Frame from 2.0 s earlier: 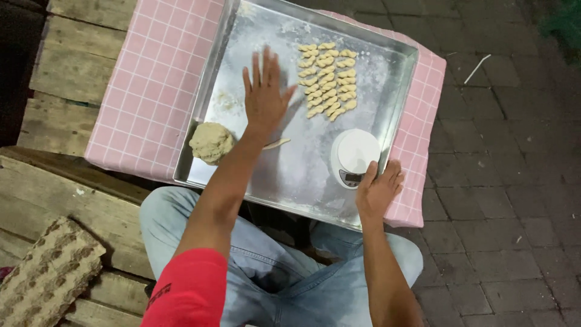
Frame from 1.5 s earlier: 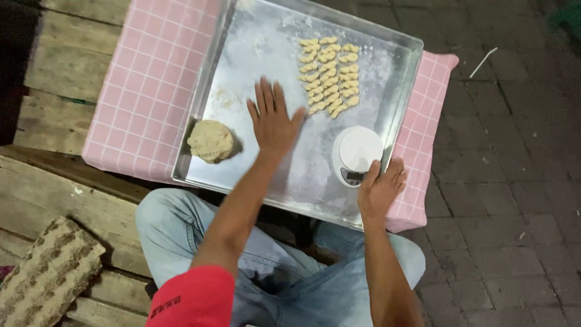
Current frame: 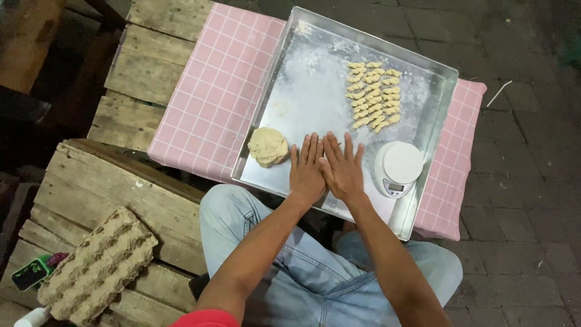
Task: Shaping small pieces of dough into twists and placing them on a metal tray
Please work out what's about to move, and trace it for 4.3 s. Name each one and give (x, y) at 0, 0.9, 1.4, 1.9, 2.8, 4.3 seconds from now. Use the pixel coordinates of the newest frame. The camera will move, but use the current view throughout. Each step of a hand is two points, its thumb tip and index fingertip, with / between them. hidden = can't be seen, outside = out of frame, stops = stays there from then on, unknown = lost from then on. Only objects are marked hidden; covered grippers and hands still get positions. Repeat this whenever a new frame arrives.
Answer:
thin dough strand: hidden (329, 146) (331, 150) (333, 154) (332, 144) (365, 266)
left hand: (325, 166)/(321, 141) (322, 146)/(323, 145) (327, 161)/(329, 138) (322, 167)/(323, 147) (328, 162)/(329, 140) (103, 260)/(55, 242)
right hand: (319, 161)/(324, 139) (334, 147)/(337, 142) (324, 159)/(333, 139) (335, 169)/(345, 151) (329, 161)/(337, 141) outside

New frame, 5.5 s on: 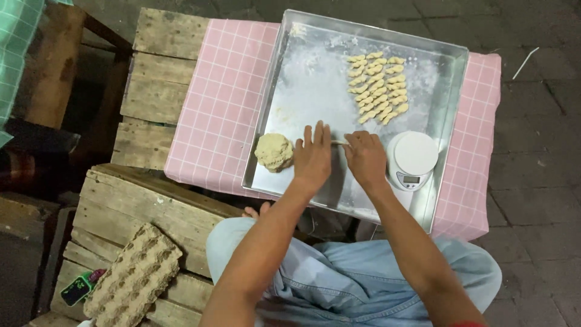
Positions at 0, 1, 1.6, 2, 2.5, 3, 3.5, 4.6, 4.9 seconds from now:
thin dough strand: (337, 143) (349, 141) (349, 145) (347, 148) (344, 153) (345, 149) hidden (347, 153) (349, 145)
left hand: (322, 155)/(325, 126) (334, 156)/(342, 137) (335, 147)/(340, 137) (344, 161)/(346, 140) (341, 182)/(336, 158) (332, 153)/(335, 150) (344, 157)/(347, 134) (335, 155)/(337, 150) (336, 148)/(340, 145)
right hand: (345, 145)/(346, 137) (354, 156)/(358, 139) (358, 145)/(359, 130) (344, 159)/(351, 138) (348, 177)/(357, 156) (356, 150)/(357, 147) (345, 148)/(352, 129) (360, 163)/(363, 147) (363, 148)/(363, 145)

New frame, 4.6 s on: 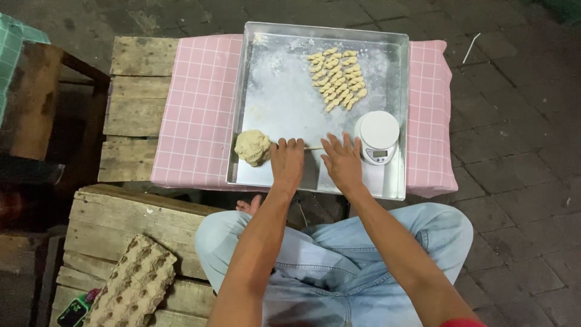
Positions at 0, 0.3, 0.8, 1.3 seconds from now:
left hand: (298, 150)/(300, 146) (299, 144)/(302, 141) (307, 148)/(307, 131) (308, 166)/(300, 145)
right hand: (324, 155)/(323, 139) (324, 140)/(323, 137) (312, 153)/(318, 135) (319, 170)/(324, 148)

